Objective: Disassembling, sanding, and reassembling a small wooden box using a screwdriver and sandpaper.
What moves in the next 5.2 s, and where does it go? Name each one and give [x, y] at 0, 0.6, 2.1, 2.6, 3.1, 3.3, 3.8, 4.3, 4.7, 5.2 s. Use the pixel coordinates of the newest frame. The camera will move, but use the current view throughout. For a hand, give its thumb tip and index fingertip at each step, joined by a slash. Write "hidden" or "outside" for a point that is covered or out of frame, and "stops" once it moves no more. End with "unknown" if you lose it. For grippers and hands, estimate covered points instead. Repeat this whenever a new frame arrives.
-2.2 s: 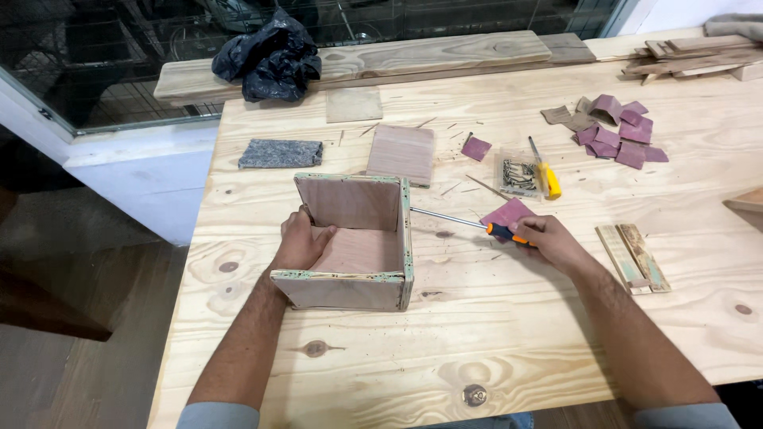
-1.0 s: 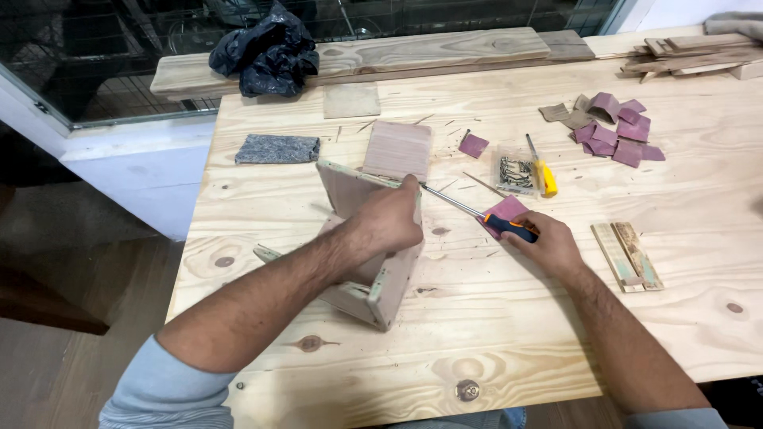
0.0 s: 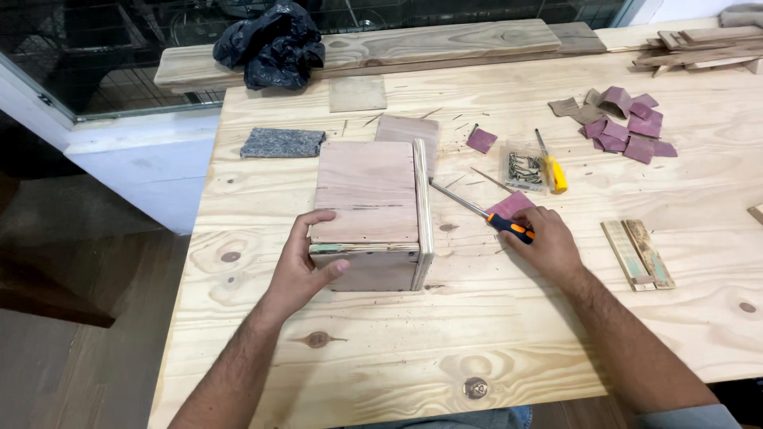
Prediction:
small wooden box: [372, 218] [371, 217] [372, 215] [371, 216] [371, 215] [372, 215] [371, 216] [372, 215] [350, 205] [340, 204]
blue and orange screwdriver: [490, 218] [478, 223] [478, 223] [478, 223] [478, 223] [478, 223] [478, 223] [478, 223] [478, 216] [502, 174]
small metal screw: hidden hidden [452, 206] [438, 221] [436, 223] hidden hidden hidden [414, 203] [402, 204]
left hand: [340, 263]/[325, 222] [341, 236]/[346, 223] [348, 234]/[339, 230] [349, 232]/[339, 229] [351, 233]/[340, 228] [348, 236]/[340, 229] [349, 236]/[343, 228] [352, 233]/[342, 228] [341, 214]/[326, 212] [311, 221]/[318, 212]
right hand: [504, 234]/[516, 219] [506, 197]/[505, 184] [461, 209]/[454, 198] [447, 226]/[443, 205] [434, 223]/[437, 211] [438, 210]/[435, 217] [440, 209]/[434, 239] [444, 211]/[442, 237] [518, 244]/[520, 224] [554, 165]/[568, 145]

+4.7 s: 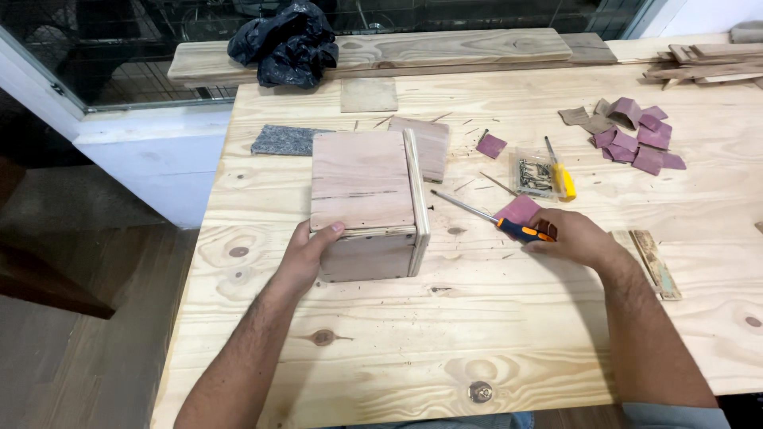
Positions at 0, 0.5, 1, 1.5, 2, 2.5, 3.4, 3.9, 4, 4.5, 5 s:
blue and orange screwdriver: [500, 223] [526, 182] [521, 182] [522, 179] [519, 179] [523, 177] [520, 190] [530, 190] [527, 189] [517, 202] [525, 195]
left hand: [359, 215]/[342, 213] [327, 221]/[334, 212] [333, 214]/[316, 209] stops
right hand: [530, 252]/[532, 233] [571, 175]/[586, 156] [565, 170]/[571, 158] [564, 168]/[570, 157] [558, 163]/[564, 154] [568, 164]/[570, 150] [561, 177]/[560, 169] [565, 187]/[583, 172] [563, 182]/[575, 168] [550, 181]/[547, 191] [561, 186]/[570, 176]

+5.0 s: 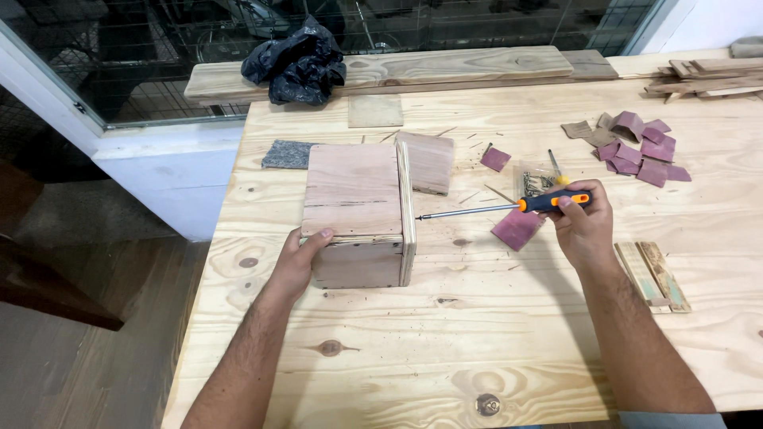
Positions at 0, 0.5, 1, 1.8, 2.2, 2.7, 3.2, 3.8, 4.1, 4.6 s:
blue and orange screwdriver: [521, 205] [522, 205] [524, 209] [516, 229] [508, 203] [506, 198] stops
small metal screw: [418, 218] [418, 218] [417, 217] [401, 238] [406, 210] stops
left hand: [337, 224]/[323, 221] [335, 224]/[322, 221] [336, 224]/[320, 221] [308, 219]/[308, 216] [324, 216]/[308, 217] [328, 214]/[311, 215] [319, 222]/[315, 217] [328, 214]/[310, 217] stops
right hand: [560, 196]/[569, 187] [566, 200]/[567, 188] [567, 205]/[569, 190] [556, 239]/[573, 217] [553, 207]/[561, 186] [556, 183]/[546, 179] [556, 189]/[563, 173] [559, 189]/[570, 169] [556, 193]/[567, 171] [560, 180]/[550, 181]

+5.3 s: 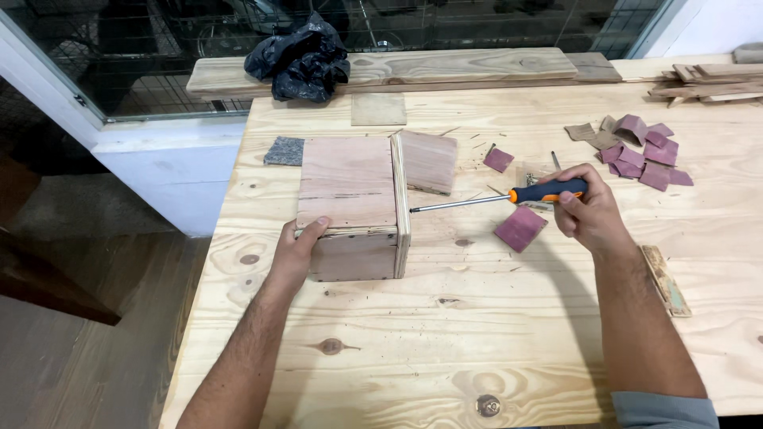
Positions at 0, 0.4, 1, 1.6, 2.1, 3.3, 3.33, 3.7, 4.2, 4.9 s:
blue and orange screwdriver: [513, 195] [511, 195] [511, 194] [510, 197] [510, 195] [505, 203] [504, 202] [495, 194] [465, 231] [465, 231]
left hand: [333, 211]/[315, 214] [331, 210]/[314, 213] [323, 218]/[321, 211] [332, 211]/[315, 213] [334, 210]/[316, 212] [333, 213]/[318, 213] [333, 214]/[318, 213] [331, 216]/[318, 215] [329, 234]/[337, 221] [328, 235]/[338, 223]
right hand: [558, 191]/[563, 177] [566, 177]/[555, 170] [563, 189]/[559, 172] [565, 178]/[554, 196] [568, 176]/[555, 192] [553, 186]/[541, 197] [552, 186]/[541, 196] [546, 190]/[541, 190] [518, 224]/[523, 215] [529, 195]/[530, 188]

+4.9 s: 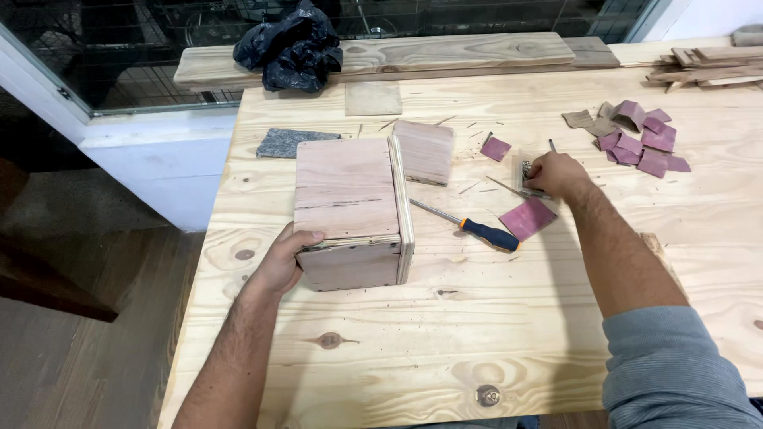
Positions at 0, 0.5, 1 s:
right hand: [527, 185]/[529, 178] [534, 170]/[524, 163] [538, 175]/[540, 159]

